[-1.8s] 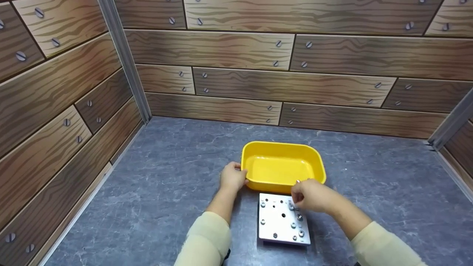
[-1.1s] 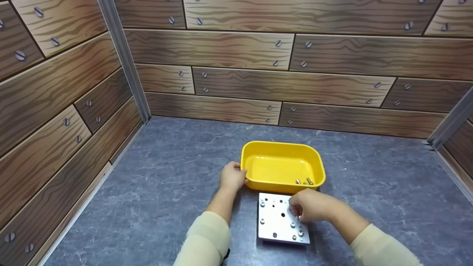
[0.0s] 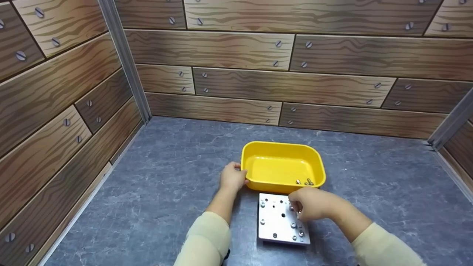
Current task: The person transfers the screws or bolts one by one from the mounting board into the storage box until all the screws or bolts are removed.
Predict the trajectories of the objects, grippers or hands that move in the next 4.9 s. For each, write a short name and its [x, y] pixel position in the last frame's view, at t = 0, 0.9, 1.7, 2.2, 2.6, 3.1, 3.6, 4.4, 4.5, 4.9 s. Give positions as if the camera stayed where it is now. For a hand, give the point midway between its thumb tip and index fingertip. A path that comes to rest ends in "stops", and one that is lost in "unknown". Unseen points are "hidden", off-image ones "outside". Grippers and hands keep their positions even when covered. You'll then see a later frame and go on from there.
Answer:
silver socket bolt: [299, 214] [295, 193] [308, 181] [308, 179] [303, 175] [302, 184] stops
right hand: [305, 214] [303, 194] [314, 180] [315, 178] [316, 177] [309, 178] [297, 193] [283, 230] [283, 234] [282, 236]

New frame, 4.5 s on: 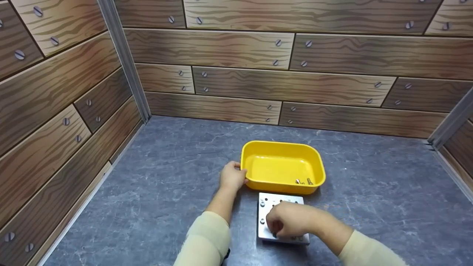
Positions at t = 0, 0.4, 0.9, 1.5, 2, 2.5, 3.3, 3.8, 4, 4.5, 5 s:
black bolt: [275, 234] [275, 235] [275, 234] [275, 228] [277, 215] [283, 196] [305, 176] [308, 180] [306, 183] stops
right hand: [282, 233] [282, 235] [280, 234] [282, 228] [285, 216] [291, 196] [310, 178] [314, 180] [314, 180] [314, 180] [307, 197]

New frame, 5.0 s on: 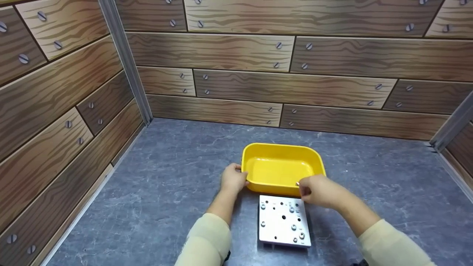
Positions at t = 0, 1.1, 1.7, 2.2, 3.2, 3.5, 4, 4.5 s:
large silver socket bolt: [302, 236] [302, 236] [302, 235] [301, 232] [312, 182] [311, 182] [300, 181] [300, 181]
right hand: [308, 199] [308, 237] [308, 235] [310, 228] [321, 183] [320, 182] [320, 182] [314, 189]

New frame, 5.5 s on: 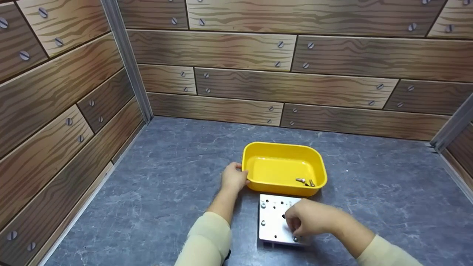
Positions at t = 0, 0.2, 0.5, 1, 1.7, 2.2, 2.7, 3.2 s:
small silver bolt: [296, 239] [296, 239] [296, 239] [295, 237] [301, 223] [311, 184] [312, 179] [313, 184]
right hand: [300, 233] [301, 238] [302, 239] [302, 236] [307, 222] [317, 188] [320, 179] unknown

